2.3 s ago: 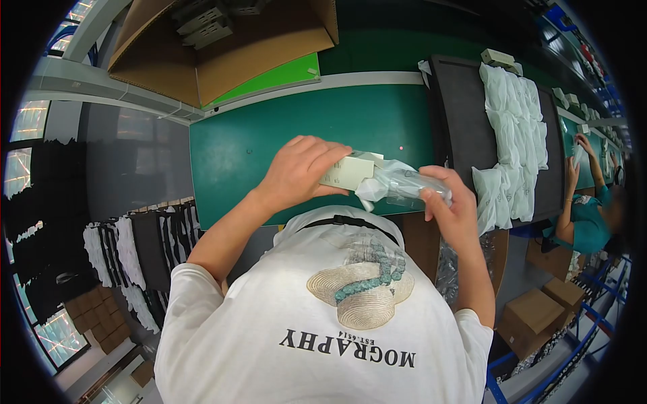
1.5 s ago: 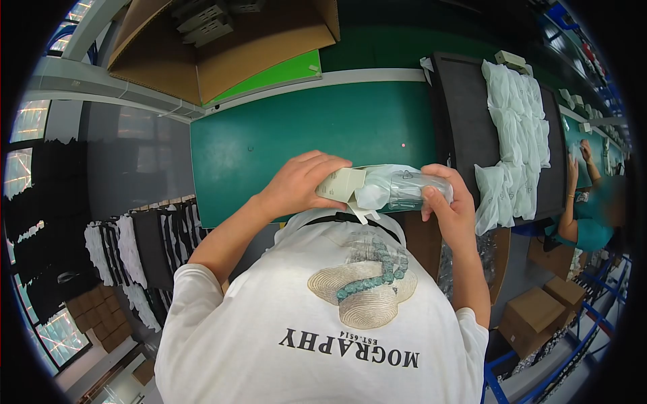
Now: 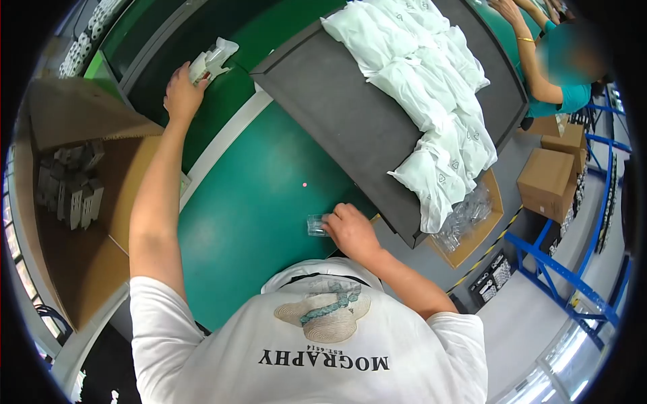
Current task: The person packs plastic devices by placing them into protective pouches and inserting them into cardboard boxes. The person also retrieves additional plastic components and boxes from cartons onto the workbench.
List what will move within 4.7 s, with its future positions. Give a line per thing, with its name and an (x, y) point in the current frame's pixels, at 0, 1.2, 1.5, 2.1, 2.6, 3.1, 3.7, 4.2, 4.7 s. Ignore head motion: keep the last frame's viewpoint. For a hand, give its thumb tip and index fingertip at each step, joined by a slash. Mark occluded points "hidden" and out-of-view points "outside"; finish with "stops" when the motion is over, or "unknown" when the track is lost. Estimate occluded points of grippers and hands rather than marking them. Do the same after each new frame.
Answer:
small white product box: (202, 67) (233, 54) stops
device in white pouch: (221, 53) (273, 29) (273, 29) (273, 29) (273, 29) hidden hidden hidden hidden
clear plastic insert: (319, 225) (368, 281) (365, 282) (339, 267) (266, 301) (216, 270) (228, 196) (226, 190) (237, 194)
device in white pouch: (423, 189) (396, 162) (381, 151) (301, 232) (243, 272) (204, 252) (226, 192) (226, 187) (237, 191)
left hand: (206, 80)/(191, 67) (407, 156)/(393, 128) (398, 155)/(368, 115) (331, 263)/(272, 207) (268, 322)/(241, 264) (201, 271)/(200, 240) (84, 209)/(75, 198) (85, 210)/(84, 207) (97, 200)/(93, 196)
right hand: (328, 227)/(328, 216) (381, 279)/(377, 276) (377, 292)/(371, 282) (347, 289)/(359, 256) (269, 300)/(264, 292) (217, 281)/(206, 244) (226, 207)/(229, 188) (227, 199)/(231, 183) (237, 203)/(241, 187)

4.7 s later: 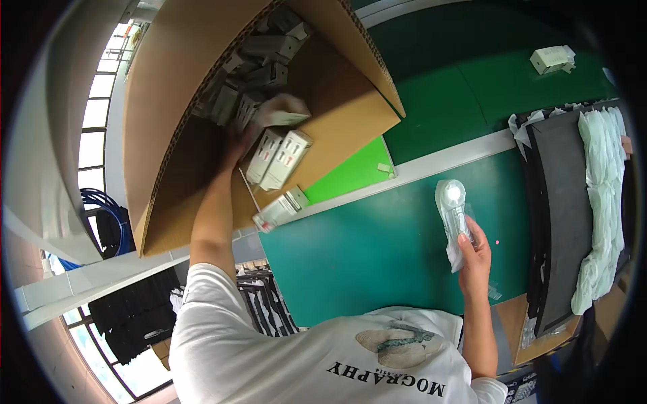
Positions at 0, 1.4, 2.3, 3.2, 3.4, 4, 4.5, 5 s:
clear plastic insert: (461, 224) hidden (512, 270) (490, 371) (488, 354) (451, 331) (513, 337) (465, 366)
device in white pouch: (453, 217) hidden (505, 252) (486, 312) (484, 305) (443, 310) (509, 290) (456, 335)
small white product box: hidden hidden (389, 141) (447, 355) (448, 360) (450, 356) (443, 354) (436, 361)
right hand: (462, 235)/(463, 218) (504, 323)/(512, 291) (514, 284)/(518, 255) (477, 385)/(493, 352) (488, 367)/(502, 332) (456, 341)/(456, 314) (515, 351)/(517, 316) (470, 375)/(478, 346)

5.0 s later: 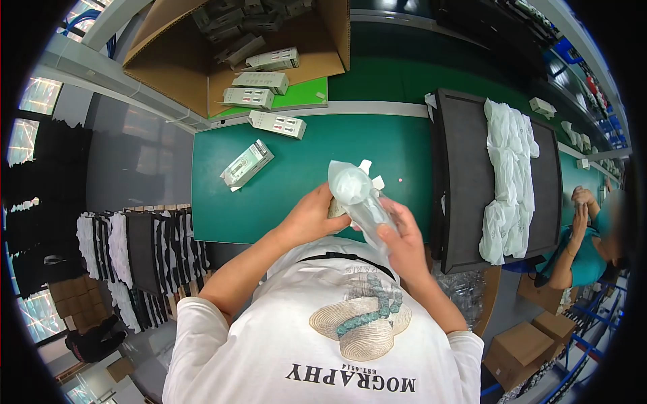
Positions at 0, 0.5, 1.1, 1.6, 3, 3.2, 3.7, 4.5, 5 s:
clear plastic insert: (372, 218) (400, 219) hidden hidden hidden hidden hidden hidden hidden
device in white pouch: (360, 202) (387, 215) (371, 206) (420, 72) (459, 84) (459, 84) hidden hidden hidden
small white product box: (342, 204) (334, 204) (336, 191) (393, 63) (464, 79) stops
clear plastic insert: hidden hidden hidden (387, 211) (480, 269) (495, 277) (496, 259) (383, 185) (362, 177)
device in white pouch: (493, 231) (493, 231) (493, 231) (493, 231) (493, 231) (496, 234) (477, 193) (368, 160) (348, 152)
left hand: (354, 221)/(346, 184) (339, 224)/(345, 184) (348, 220)/(362, 187) (407, 77)/(404, 59) (492, 248)/(503, 236) (501, 246)/(506, 241) (493, 216)/(493, 209) (386, 197)/(380, 161) (362, 179)/(362, 151)
right hand: (380, 226)/(383, 198) (403, 224)/(399, 208) (364, 209)/(367, 192) (401, 212)/(406, 202) (483, 272)/(497, 265) (498, 286)/(506, 279) (502, 266)/(507, 256) (387, 202)/(404, 175) (352, 188)/(365, 161)

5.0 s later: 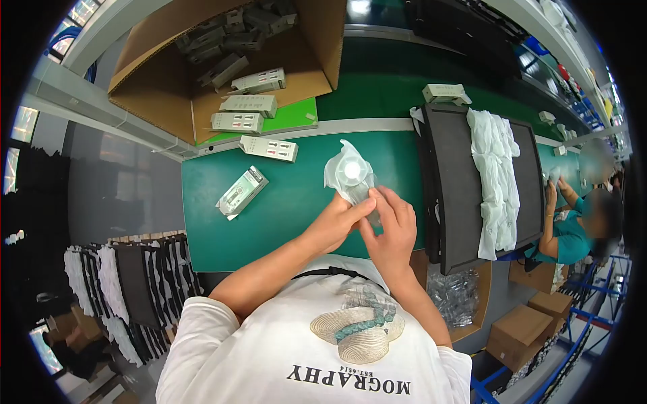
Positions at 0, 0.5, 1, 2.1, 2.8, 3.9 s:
clear plastic insert: (366, 199) (384, 202) hidden (385, 181) (407, 194) (334, 192)
device in white pouch: (351, 177) (367, 192) (375, 213) (385, 171) (395, 181) (330, 160)
small white product box: (269, 148) (269, 148) (269, 148) (276, 147) (313, 162) (337, 247)
left hand: (375, 206)/(368, 176) (373, 215)/(369, 182) (378, 240)/(376, 211) (298, 170)/(295, 149) (312, 179)/(295, 155) (337, 269)/(319, 227)
right hand: (364, 214)/(377, 188) (398, 208)/(393, 170) (388, 234)/(357, 217) (392, 178)/(386, 168) (411, 196)/(408, 181) (338, 193)/(337, 170)

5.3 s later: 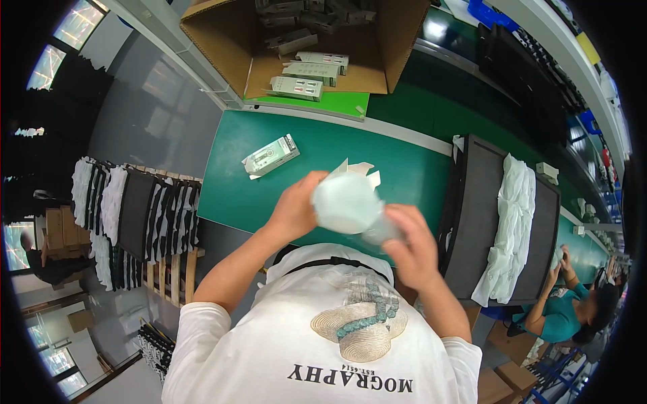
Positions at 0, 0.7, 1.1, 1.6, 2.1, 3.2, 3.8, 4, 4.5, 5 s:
clear plastic insert: (382, 228) (393, 218) (392, 210) hidden hidden hidden hidden hidden hidden hidden
device in white pouch: (354, 207) (386, 218) hidden hidden hidden hidden hidden hidden hidden hidden
small white product box: (354, 176) (355, 217) (365, 217) (436, 106) (483, 119) stops
small white product box: (270, 157) (270, 157) (270, 157) (280, 152) (311, 86) hidden hidden hidden hidden hidden
large open cardboard carton: (303, 45) (303, 45) (303, 45) (303, 45) (303, 45) (309, 47) (326, 39) stops
small white product box: hidden hidden hidden hidden hidden (375, 100) (375, 100) (377, 197) (360, 103) (376, 143)
left hand: (340, 213)/(331, 181) (347, 225)/(356, 196) (350, 220)/(356, 189) (278, 163)/(272, 138) (305, 90)/(300, 62) (259, 12)/(259, 8) (273, 86)/(277, 82) (291, 163)/(288, 145) (317, 196)/(318, 179) (352, 230)/(360, 224)
right hand: (382, 245)/(386, 207) (387, 222)/(386, 206) (387, 205)/(391, 188) (446, 102)/(447, 103) (423, 92)/(435, 86) (416, 66)/(426, 65) (409, 171)/(423, 155) (378, 233)/(399, 205) (357, 135)/(388, 115) (361, 316)/(368, 312)

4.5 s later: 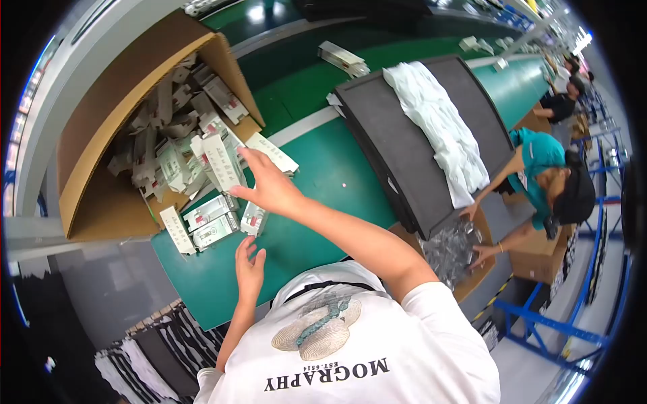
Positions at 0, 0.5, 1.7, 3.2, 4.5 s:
small white product box: (221, 162) (257, 169) stops
bunch of clear plastic inserts: hidden hidden (446, 271) (454, 268) (521, 235)
left hand: (262, 251)/(251, 238) (311, 250)/(313, 240) (444, 259)/(438, 242) (468, 260)/(454, 251) (530, 231)/(516, 225)
right hand: (240, 191)/(249, 150) (384, 295)/(386, 287) (457, 281)/(455, 284) (465, 265)/(455, 264) (540, 227)/(525, 224)

